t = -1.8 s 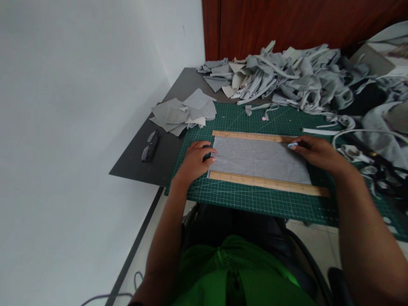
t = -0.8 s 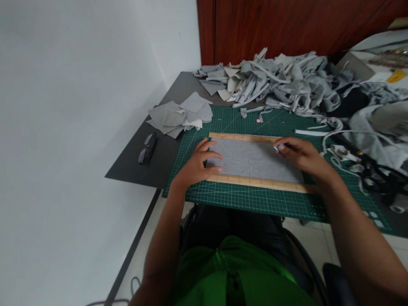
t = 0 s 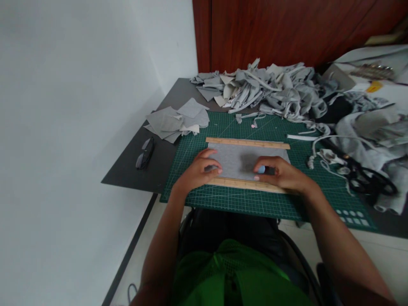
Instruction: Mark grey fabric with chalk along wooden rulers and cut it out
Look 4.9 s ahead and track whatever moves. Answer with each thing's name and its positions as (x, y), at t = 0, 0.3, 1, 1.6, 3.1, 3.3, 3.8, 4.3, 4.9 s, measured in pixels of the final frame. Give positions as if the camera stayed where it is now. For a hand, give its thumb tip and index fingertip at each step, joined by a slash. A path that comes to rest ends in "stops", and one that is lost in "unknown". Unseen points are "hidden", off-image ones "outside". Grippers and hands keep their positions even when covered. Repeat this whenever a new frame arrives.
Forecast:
light blue tailor's chalk: (261, 170) (275, 175) (282, 181) (291, 181) (311, 178) (318, 183) stops
left hand: (218, 172)/(220, 171) (238, 176)/(239, 171) (242, 185)/(243, 185) (253, 189)/(253, 183) (251, 187)/(251, 187) (249, 185)/(252, 186) (251, 184)/(254, 187) (249, 184)/(254, 187) (244, 187)/(250, 187)
right hand: (252, 178)/(255, 177) (265, 183)/(268, 182) (276, 188)/(273, 187) (284, 188)/(281, 186) (300, 182)/(298, 182) (306, 191)/(305, 187) (307, 190)/(305, 188) (306, 192)/(305, 188) (305, 188)/(305, 188)

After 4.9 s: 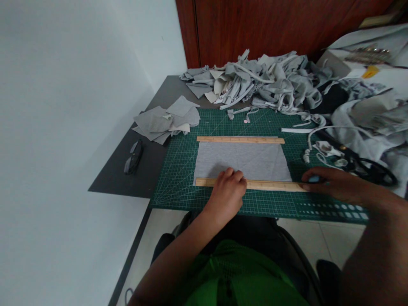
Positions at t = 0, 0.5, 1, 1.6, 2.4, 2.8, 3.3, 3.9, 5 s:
light blue tailor's chalk: (314, 179) (314, 179) (315, 180) (290, 179) (256, 179) (256, 179) (255, 178) (254, 179) (321, 181)
left hand: (238, 186)/(245, 187) (243, 188)/(243, 189) (241, 189)/(243, 190) (241, 187)/(245, 187) (219, 178)/(218, 181) (219, 181)/(217, 182) (219, 180)/(216, 182) (243, 185)/(246, 188) (248, 185)/(246, 188)
right hand: (302, 184)/(302, 184) (301, 186)/(303, 185) (301, 187)/(305, 185) (250, 179)/(249, 184) (250, 181)/(248, 184) (250, 181)/(248, 185) (250, 181)/(248, 185) (251, 180)/(247, 184) (301, 184)/(307, 188)

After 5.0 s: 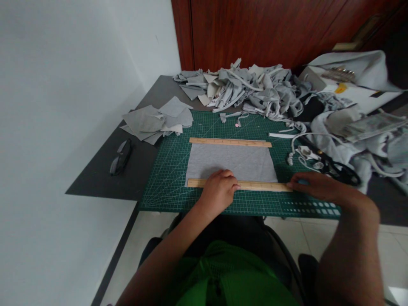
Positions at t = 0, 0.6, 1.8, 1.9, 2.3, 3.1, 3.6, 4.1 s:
light blue tailor's chalk: (303, 182) (302, 183) (179, 259) (179, 248) hidden hidden hidden hidden
left hand: (239, 186)/(237, 189) (238, 186)/(238, 189) (241, 189)/(239, 191) (243, 188)/(240, 190) (237, 186)/(241, 172) (238, 186)/(244, 173) stops
right hand: (287, 185)/(291, 189) (291, 189)/(291, 186) (193, 258)/(166, 268) (190, 243)/(168, 253) (194, 176)/(185, 184) (188, 188)/(193, 191) stops

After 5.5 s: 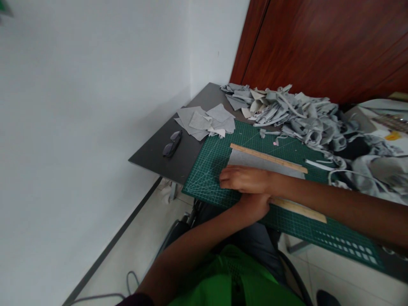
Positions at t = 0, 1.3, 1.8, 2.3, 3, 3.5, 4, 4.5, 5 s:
light blue tailor's chalk: hidden (225, 184) (224, 183) (225, 178) (224, 184) (224, 180) (280, 174) (273, 204) (274, 208)
left hand: (271, 197)/(274, 185) (269, 198)/(274, 195) unknown
right hand: (229, 184)/(229, 192) (232, 180)/(231, 189) (231, 179)/(229, 188) (234, 174)/(226, 182) (232, 179)/(228, 188) (229, 176)/(224, 184) (277, 176)/(276, 175) (276, 209)/(269, 201) (274, 213)/(270, 205)

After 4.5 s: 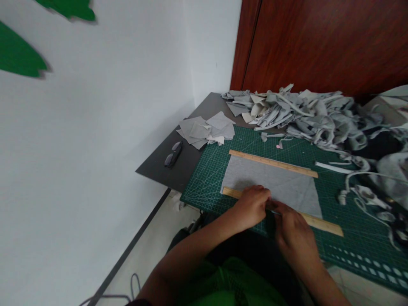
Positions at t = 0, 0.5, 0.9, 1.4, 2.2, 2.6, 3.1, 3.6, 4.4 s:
short wooden ruler: (271, 162) (271, 162) (271, 162) (271, 162) (270, 162) (269, 162) (270, 156) (260, 148) (239, 159)
left hand: (262, 202)/(269, 205) (262, 201)/(268, 206) (271, 199)/(264, 202) (282, 185)/(274, 162) (281, 180)/(263, 158) (253, 158)/(254, 159) (254, 154)/(260, 153) (254, 151)/(259, 148) (244, 161)/(238, 160)
right hand: (277, 218)/(270, 210) (275, 223)/(270, 214) (274, 222)/(270, 208) (269, 223)/(266, 210) stops

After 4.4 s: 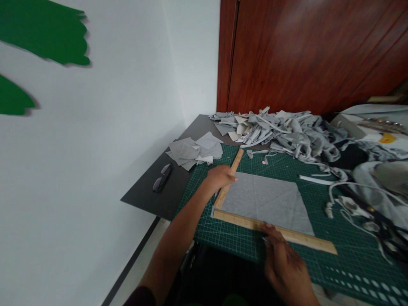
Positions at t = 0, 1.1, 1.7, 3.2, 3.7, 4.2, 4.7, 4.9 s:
left hand: (234, 180)/(229, 179) (226, 188)/(233, 172) (226, 189)/(231, 170) (227, 192)/(229, 165) (225, 193)/(228, 165) (224, 194)/(230, 168) stops

